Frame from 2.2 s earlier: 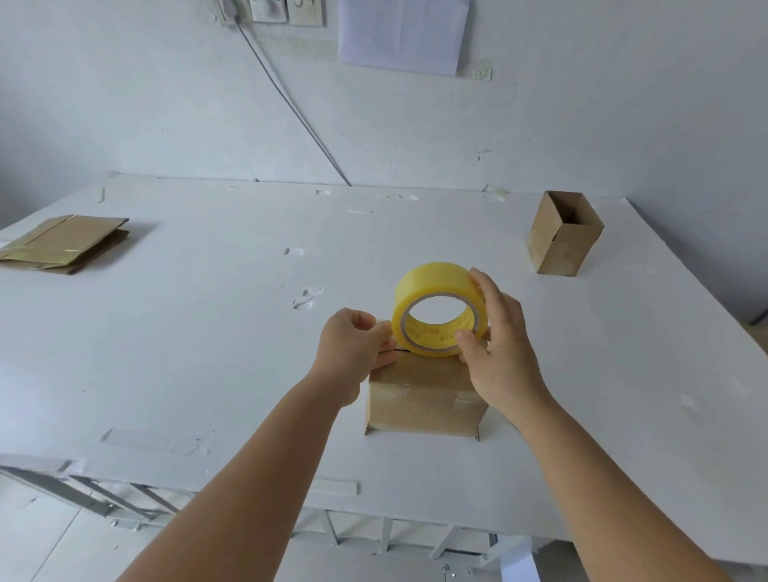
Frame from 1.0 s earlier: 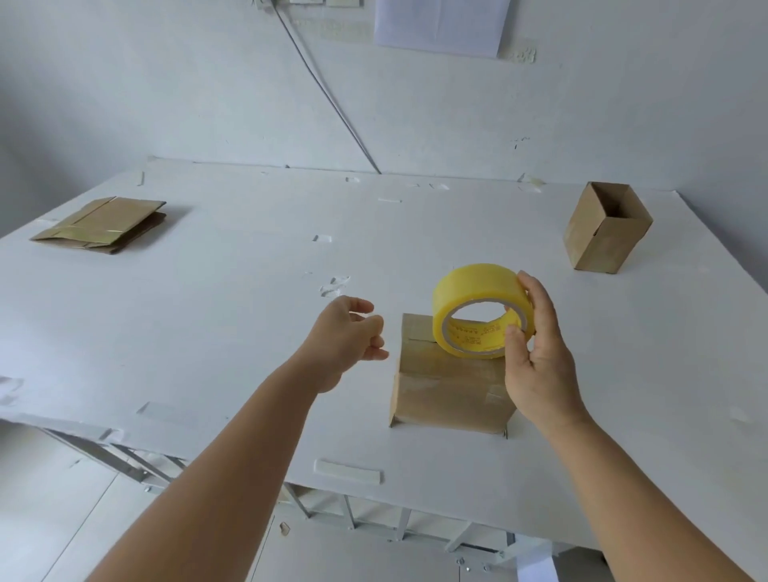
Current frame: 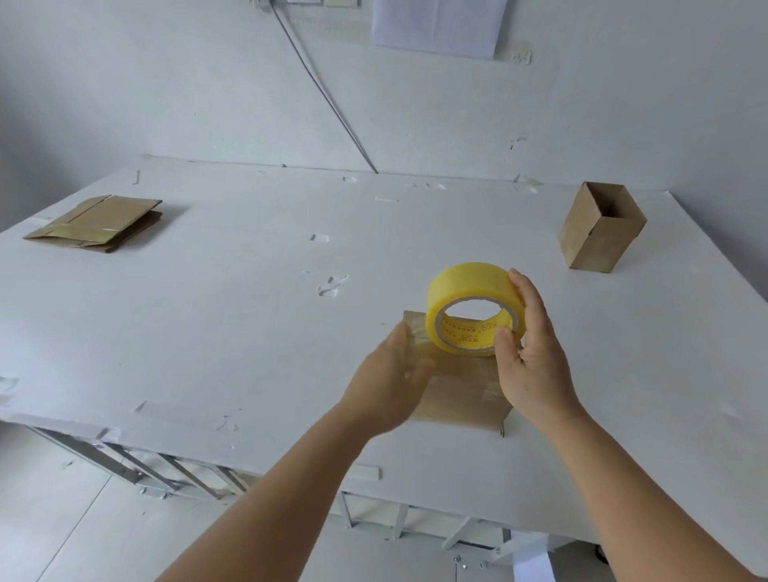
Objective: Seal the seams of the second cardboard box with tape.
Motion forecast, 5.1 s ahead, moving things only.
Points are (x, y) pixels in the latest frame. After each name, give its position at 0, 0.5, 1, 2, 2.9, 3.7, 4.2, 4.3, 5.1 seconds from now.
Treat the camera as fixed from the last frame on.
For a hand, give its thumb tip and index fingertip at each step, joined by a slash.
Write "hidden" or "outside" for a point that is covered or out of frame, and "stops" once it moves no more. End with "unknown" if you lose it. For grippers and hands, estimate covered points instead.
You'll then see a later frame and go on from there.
yellow tape roll: (475, 308) (485, 305) (579, 340) (567, 370) (548, 387) (543, 361) (575, 322) (576, 325) (569, 321)
closed brown cardboard box: (454, 378) (458, 373) (468, 368) (455, 363) (438, 361) (457, 390) stops
knife with blue handle: hidden (570, 437) (570, 437) (570, 437) (570, 437) (570, 437) (570, 437) (551, 418) (638, 386)
left hand: (427, 353)/(419, 339) (464, 374)/(443, 293) (465, 378)/(441, 291) (540, 403)/(535, 321) (513, 373)/(509, 314) (532, 358)/(542, 354) (538, 339)/(553, 334) (537, 340)/(552, 335) (537, 333)/(545, 321)
right hand: (502, 325)/(508, 268) (510, 311)/(505, 265) (614, 335)/(569, 289) (544, 373)/(553, 319) (523, 350)/(515, 341) (550, 331)/(547, 324) (608, 366)/(603, 366) (560, 414)/(568, 403) (592, 372)/(595, 385)

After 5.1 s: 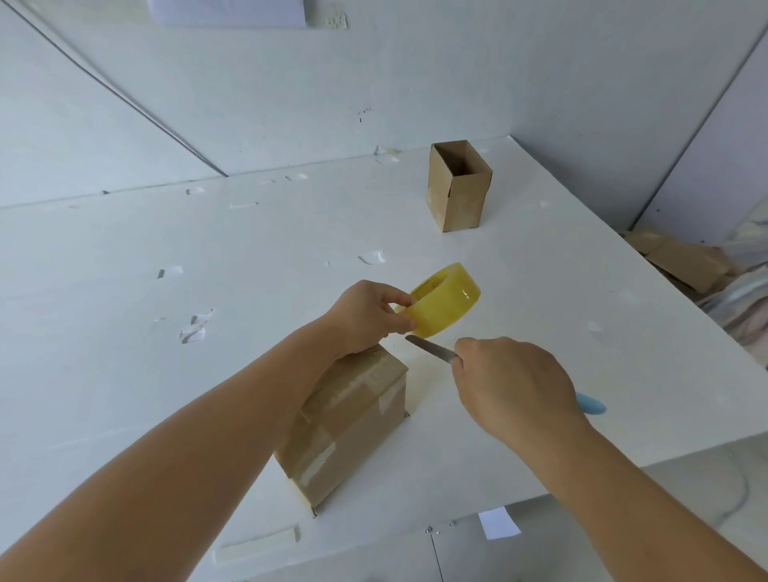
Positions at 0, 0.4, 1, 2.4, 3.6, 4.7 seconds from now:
yellow tape roll: (440, 300) (435, 283) (428, 279) (306, 275) (403, 266) (464, 339)
closed brown cardboard box: (344, 422) (344, 422) (341, 420) (347, 420) (378, 415) (378, 415)
knife with blue handle: (498, 372) (473, 376) stops
left hand: (414, 323)/(419, 306) (410, 309)/(412, 294) (410, 303)/(408, 291) (319, 309)/(326, 301) (361, 309)/(358, 317) (315, 342)/(310, 334)
right hand: (468, 351)/(473, 365) (466, 375)/(454, 373) (386, 337)/(378, 350) (360, 324)/(333, 323) (443, 232)/(427, 215) (441, 318)/(446, 300)

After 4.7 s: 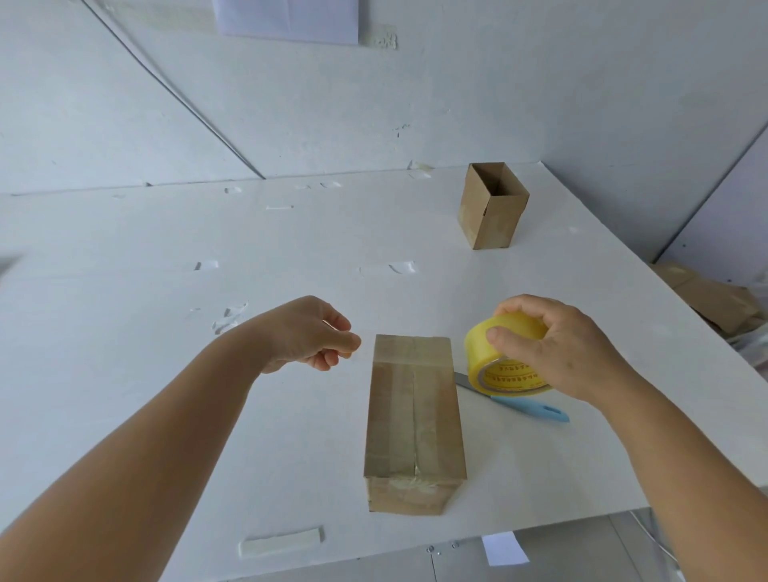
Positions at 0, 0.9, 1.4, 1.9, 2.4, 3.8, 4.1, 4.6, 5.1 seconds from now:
yellow tape roll: (509, 355) (489, 371) (482, 374) (465, 370) (481, 380) (492, 329) (498, 329) (500, 323) (501, 313)
closed brown cardboard box: (414, 422) (414, 422) (406, 424) (385, 433) (392, 431) (422, 431) stops
knife with blue handle: (511, 401) (511, 401) (511, 401) hidden hidden (497, 390) (539, 402) (549, 395) (500, 400)
left hand: (357, 345)/(351, 337) (366, 347)/(351, 348) (420, 358)/(380, 324) (449, 356)/(450, 323) (447, 361)/(451, 326) (462, 346)/(467, 334) (466, 345)/(475, 329) (473, 340)/(479, 327) (474, 332)/(477, 319)
right hand: (488, 333)/(492, 316) (473, 350)/(471, 337) (466, 349)/(465, 339) (452, 329)/(443, 336) (479, 335)/(474, 355) (501, 390)/(494, 387) (527, 397)/(544, 417) (519, 370)/(533, 389) (496, 393)/(503, 413)

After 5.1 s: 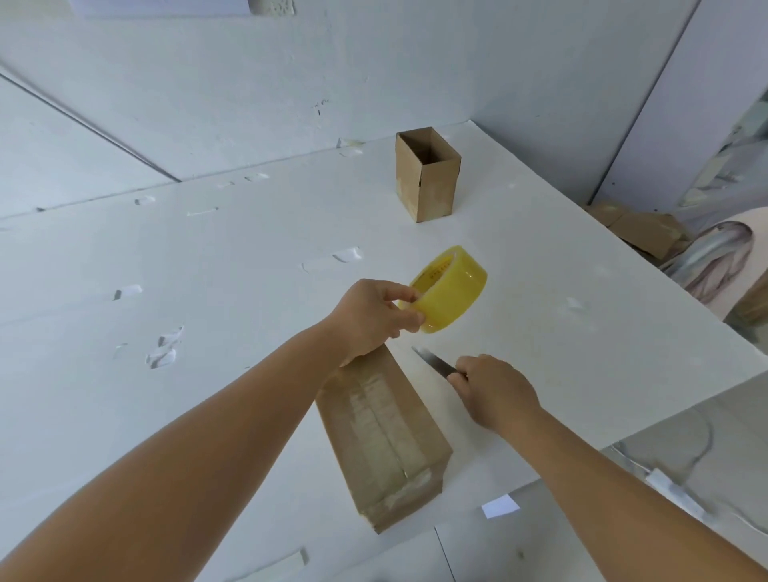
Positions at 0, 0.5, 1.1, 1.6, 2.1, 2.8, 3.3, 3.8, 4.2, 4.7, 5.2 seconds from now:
yellow tape roll: (448, 289) (447, 297) (361, 267) (311, 251) (307, 218) (347, 201) (400, 258) (399, 287) (463, 317) (463, 337) (453, 357)
closed brown cardboard box: (383, 434) (386, 437) (378, 431) (380, 434) (370, 406) (358, 373) stops
knife with blue handle: (462, 377) (488, 379) stops
left hand: (423, 314)/(425, 299) (427, 319)/(426, 302) (351, 309)/(352, 292) (316, 305)/(313, 284) (314, 265)/(313, 247) (326, 247)/(334, 229) (360, 308)/(357, 321) (349, 347)/(352, 352) (288, 383)/(280, 372) (292, 396)/(284, 382) (305, 400)/(297, 389)
right hand: (458, 369)/(468, 387) (391, 336)/(388, 364) (390, 344)/(391, 371) (380, 350)/(370, 319) (358, 319)/(357, 291) (365, 222)/(369, 213) (437, 227)/(401, 208) (461, 211)/(403, 227) (442, 304)/(443, 282) (428, 325)/(442, 308) (438, 343)/(441, 329)

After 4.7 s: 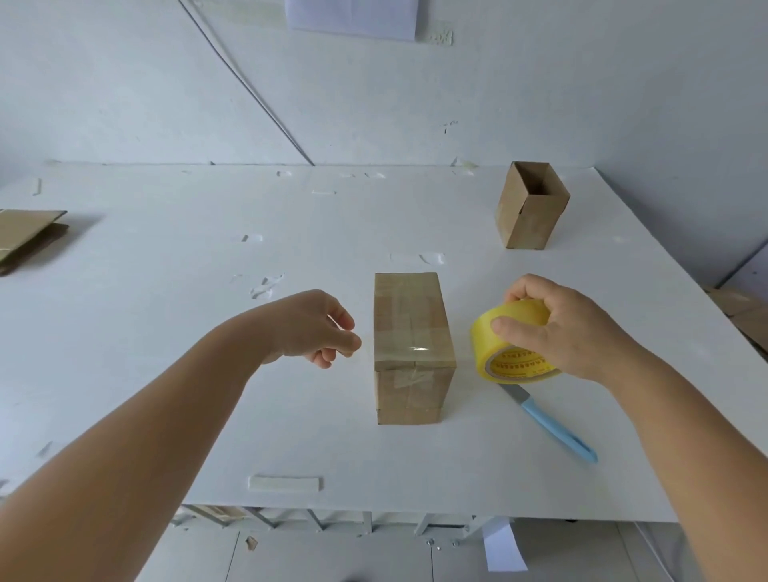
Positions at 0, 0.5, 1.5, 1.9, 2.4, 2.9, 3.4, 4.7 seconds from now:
yellow tape roll: (516, 342) (502, 360) (486, 363) (487, 362) (482, 357) (484, 348) (498, 354) (519, 308)
closed brown cardboard box: (413, 347) (413, 347) (411, 344) (413, 346) (407, 343) (399, 340) (398, 358) (408, 367)
left hand: (356, 343)/(353, 332) (363, 353)/(360, 343) (373, 364)/(403, 339) (378, 368)/(395, 338) (408, 369)/(384, 336) (442, 362)/(453, 327) (484, 334)/(482, 326) (481, 326)/(488, 319)
right hand: (487, 321)/(505, 312) (491, 341)/(498, 333) (471, 343)/(479, 339) (470, 346)/(479, 336) (462, 341)/(473, 332) (470, 326)/(481, 326) (489, 308)/(491, 328) (537, 386)/(540, 405)

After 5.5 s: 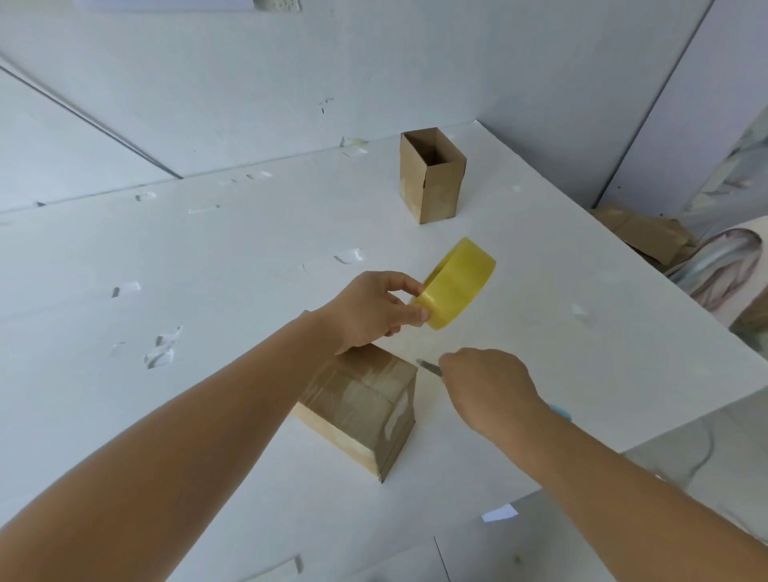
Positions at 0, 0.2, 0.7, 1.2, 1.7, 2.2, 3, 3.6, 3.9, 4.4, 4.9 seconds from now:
yellow tape roll: (455, 283) (454, 283) (453, 282) (409, 222) (364, 257) (376, 262) (449, 285) (497, 342) (506, 353) stops
closed brown cardboard box: (358, 401) (358, 401) (360, 403) (358, 399) (353, 404) (361, 416) (361, 416) (367, 412) (369, 415) (366, 411) (361, 423)
knife with blue handle: (486, 388) (487, 389) (498, 403) stops
left hand: (428, 314)/(427, 304) (429, 314)/(427, 301) (428, 320)/(426, 304) (394, 273)/(388, 257) (358, 310)/(350, 293) (363, 310)/(360, 293) (418, 290)/(389, 301) (418, 400)/(405, 343) (408, 411)/(364, 324) (349, 365)/(318, 322) (281, 342)/(302, 366)
right hand: (456, 371)/(446, 374) (454, 376)/(459, 365) (396, 331)/(390, 352) (400, 340)/(402, 357) (398, 364)/(390, 361) (394, 336)/(399, 299) (431, 283)/(434, 287) (491, 360)/(478, 350) (379, 378)/(372, 343) (404, 380)/(384, 348) (407, 367)/(374, 362)

